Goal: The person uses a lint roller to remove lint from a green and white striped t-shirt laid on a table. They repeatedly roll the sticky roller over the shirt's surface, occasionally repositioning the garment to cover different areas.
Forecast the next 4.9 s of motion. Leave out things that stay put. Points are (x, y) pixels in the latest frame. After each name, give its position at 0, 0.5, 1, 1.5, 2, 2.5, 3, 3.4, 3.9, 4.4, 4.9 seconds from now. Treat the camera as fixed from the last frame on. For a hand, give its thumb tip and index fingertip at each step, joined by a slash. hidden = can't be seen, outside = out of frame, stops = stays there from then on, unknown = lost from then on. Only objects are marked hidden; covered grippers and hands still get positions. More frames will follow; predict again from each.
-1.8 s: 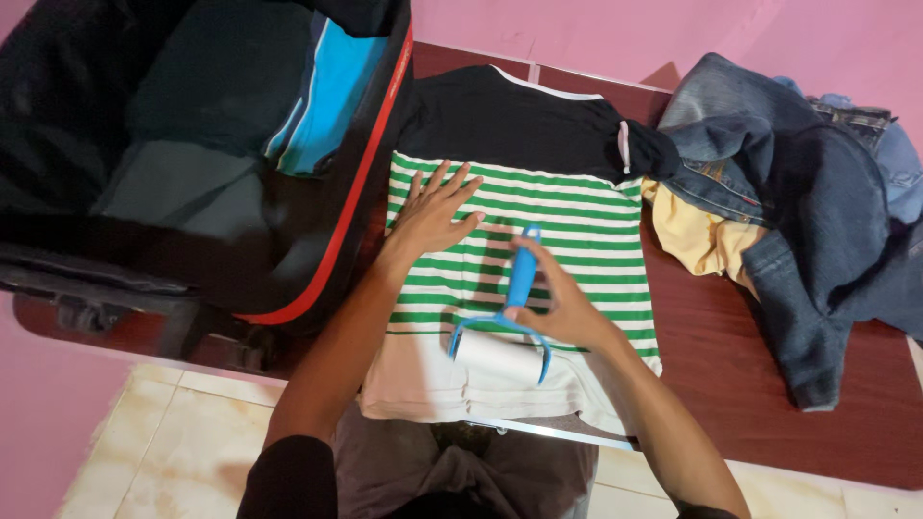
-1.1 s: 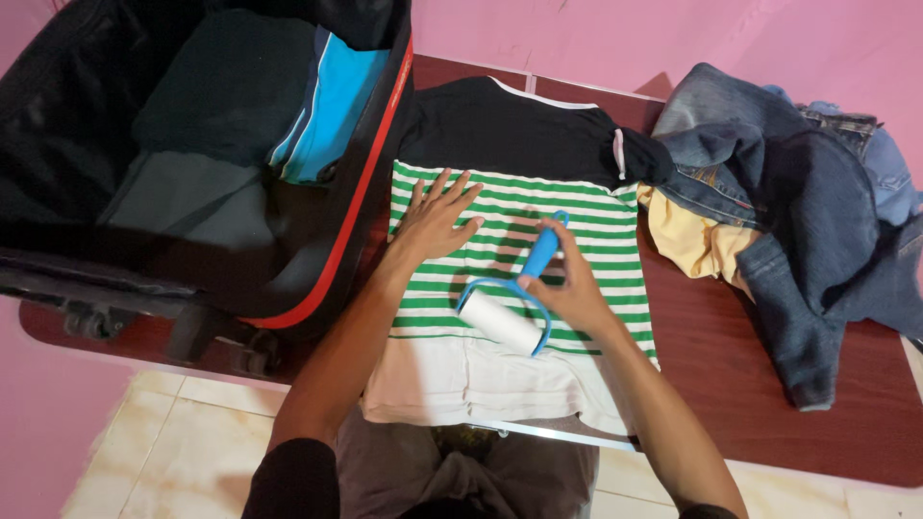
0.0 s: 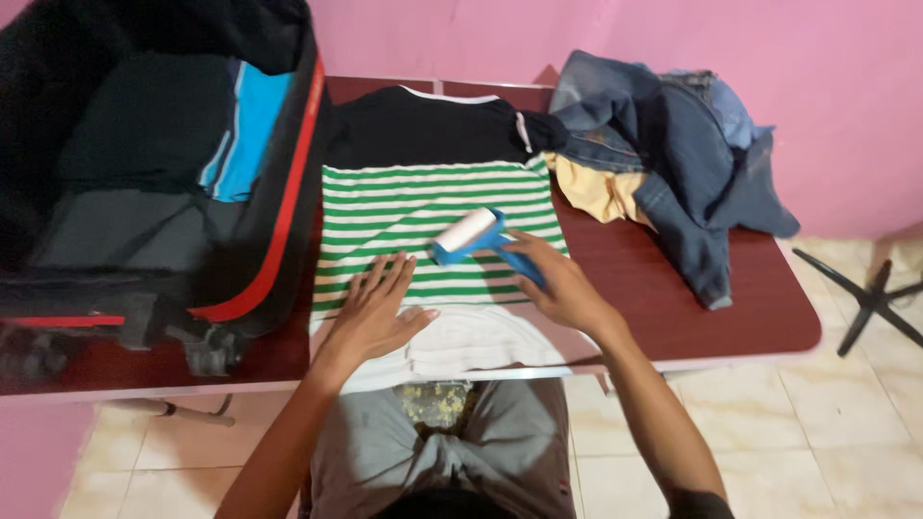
blue and white lint roller: (479, 242) (541, 242) (550, 255) (540, 259) (543, 267) (548, 242) (572, 289) (460, 276) (457, 278) (437, 225) (438, 245)
left hand: (433, 315)/(408, 258) (497, 328)/(471, 270) (500, 331)/(475, 273) (484, 344)/(461, 278) (413, 330)/(383, 273) (418, 332)/(386, 278) (397, 328)/(372, 277) (392, 320)/(363, 271) stops
right hand: (516, 280)/(508, 247) (566, 285)/(562, 244) (574, 305)/(565, 261) (543, 305)/(554, 263) (538, 329)/(552, 277) (549, 308)/(567, 259) (582, 348)/(584, 311) (479, 316)/(472, 279) (460, 337)/(471, 290) (430, 289)/(443, 234) (435, 314)/(448, 255)

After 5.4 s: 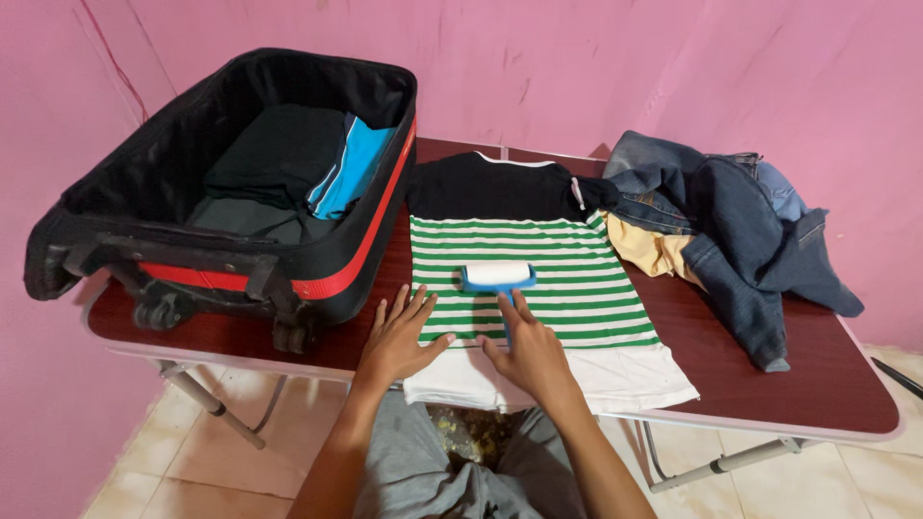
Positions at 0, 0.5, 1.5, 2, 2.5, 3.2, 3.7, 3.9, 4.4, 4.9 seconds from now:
blue and white lint roller: (500, 283) (501, 298) (491, 277) (484, 267) (479, 260) (457, 277) (451, 313) (465, 278) (455, 337) (466, 279)
left hand: (452, 339)/(432, 294) (452, 340)/(431, 296) (450, 341)/(429, 296) (454, 331)/(439, 291) (514, 327)/(481, 268) (440, 321)/(438, 283) (453, 370)/(445, 321) (469, 326)/(461, 284) (475, 419)/(454, 355) (483, 338)/(464, 293)
right hand: (486, 343)/(503, 293) (495, 340)/(511, 312) (483, 336)/(498, 291) (483, 334)/(487, 279) (580, 307)/(591, 281) (578, 304)/(587, 271) (585, 301)/(593, 274) (615, 291)/(617, 264) (592, 316)/(592, 281) (564, 371)/(566, 300)

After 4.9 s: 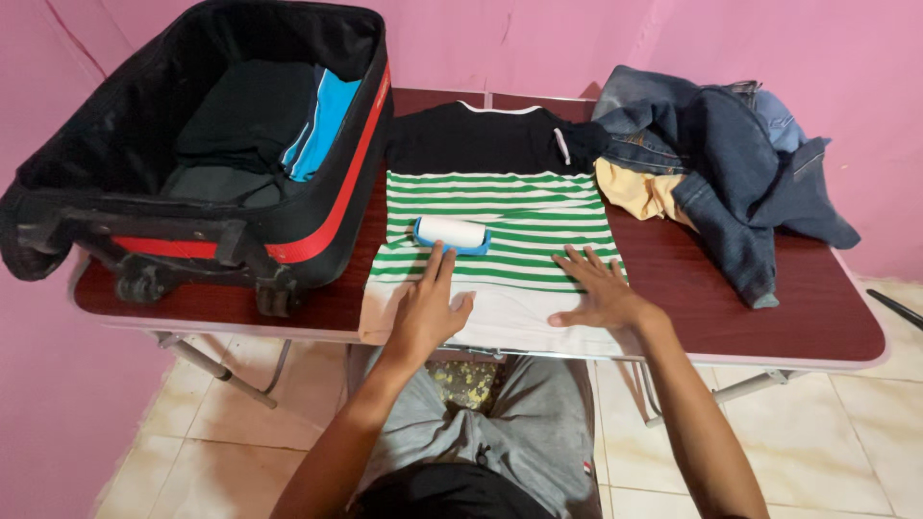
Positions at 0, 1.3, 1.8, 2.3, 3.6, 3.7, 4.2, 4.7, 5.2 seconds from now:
blue and white lint roller: (450, 238) (453, 274) (452, 194) (441, 190) (455, 129) (458, 121) (466, 109) (461, 98) (516, 175)
left hand: (469, 296)/(449, 252) (481, 343)/(452, 288) (476, 247)/(452, 203) (466, 248)/(442, 201) (455, 175)/(449, 137) (457, 164)/(453, 127) (458, 147)/(459, 113) (447, 134)/(455, 106) (498, 213)/(512, 178)
right hand: (552, 326)/(555, 256) (561, 271)/(575, 234) (561, 273)/(575, 237) (560, 273)/(573, 236) (526, 184)/(539, 169) (524, 182)/(539, 166) (510, 168)/(531, 145) (524, 166)/(540, 131) (562, 216)/(569, 177)

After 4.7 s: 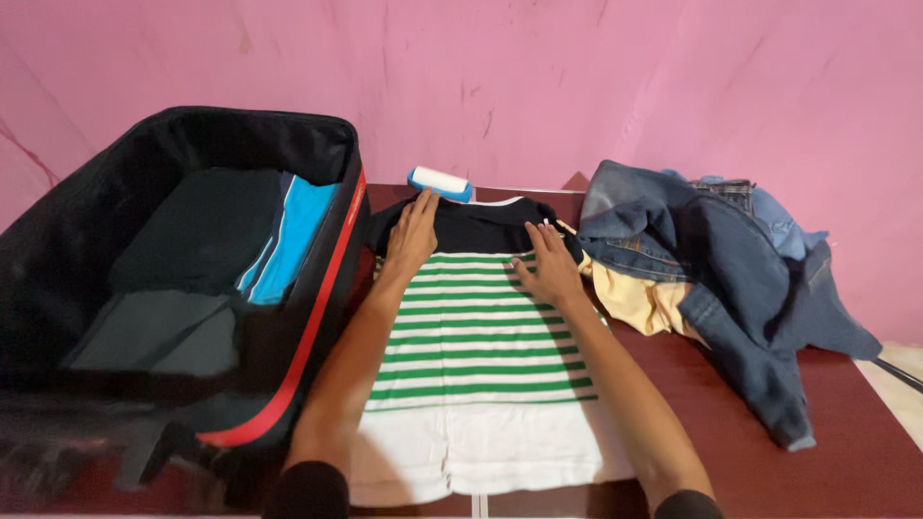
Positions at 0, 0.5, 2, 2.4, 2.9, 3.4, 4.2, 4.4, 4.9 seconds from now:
blue and white lint roller: (440, 186) (506, 281) (604, 303) (633, 315) (559, 313) (531, 313) (543, 313) (577, 311) (575, 314)
left hand: (426, 225)/(433, 195) (488, 325)/(502, 283) (501, 451)/(473, 376) (479, 368)/(458, 317) (470, 353)/(455, 313) (465, 349)/(450, 308) (434, 340)/(420, 306) stops
right hand: (514, 260)/(530, 221) (563, 330)/(568, 283) (651, 305)/(688, 289) (683, 300)/(703, 284) (607, 325)/(620, 292) (579, 337)/(592, 296) (585, 320)/(604, 284) (609, 319)/(639, 287) (608, 311)/(637, 282)

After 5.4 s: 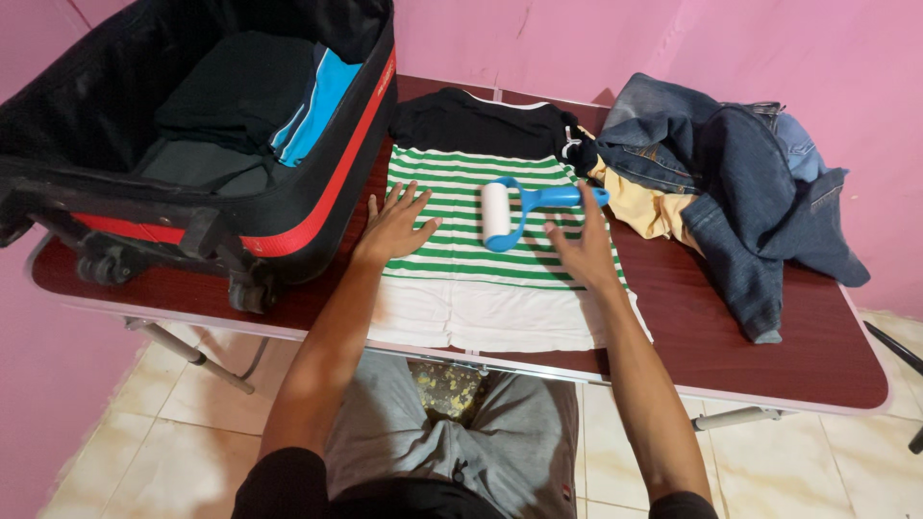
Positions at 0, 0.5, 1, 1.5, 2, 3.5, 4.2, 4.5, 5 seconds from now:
blue and white lint roller: (525, 203) (540, 209) (615, 219) (615, 232) (551, 243) (573, 215) (504, 200) (496, 202) (512, 194)
left hand: (439, 222)/(427, 194) (438, 223)/(426, 194) (438, 222)/(426, 194) (438, 223)/(426, 194) (438, 223)/(427, 194) (429, 199)/(426, 165) (413, 177)/(409, 143) (403, 173)/(403, 138) (409, 179)/(413, 141)
right hand: (549, 226)/(581, 184) (567, 221)/(600, 184) (653, 204)/(680, 192) (660, 198)/(678, 187) (589, 212)/(592, 196) (594, 205)/(633, 176) (528, 185)/(546, 152) (522, 197)/(546, 159) (547, 178)/(566, 152)

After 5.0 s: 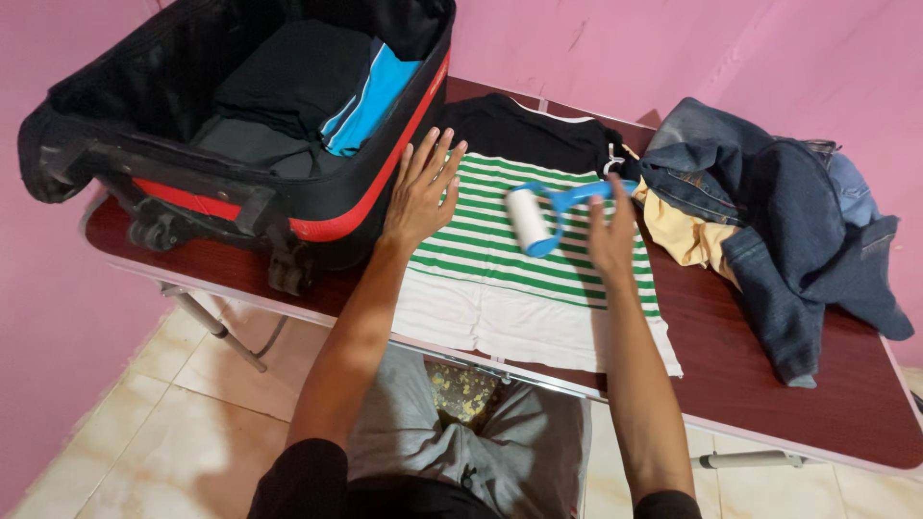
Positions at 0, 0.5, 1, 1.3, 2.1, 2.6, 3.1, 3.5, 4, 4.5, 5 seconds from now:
blue and white lint roller: (554, 206) (493, 213) (586, 206) (504, 210) (535, 209) (549, 202) (621, 217) (523, 211) (574, 210) (608, 216) (530, 210)
left hand: (453, 181)/(463, 143) (456, 184)/(459, 142) (458, 186)/(461, 146) (459, 187)/(459, 145) (459, 195)/(458, 152) (463, 202)/(463, 164) (460, 203)/(460, 170) (455, 209)/(456, 188) stops
right hand: (592, 194)/(614, 170) (531, 220)/(552, 183) (616, 198)/(645, 175) (549, 217)/(563, 184) (578, 205)/(596, 177) (586, 201)/(613, 171) (651, 201)/(688, 198) (558, 215)/(578, 185) (605, 200)/(634, 181) (646, 200)/(674, 190) (569, 211)/(585, 185)

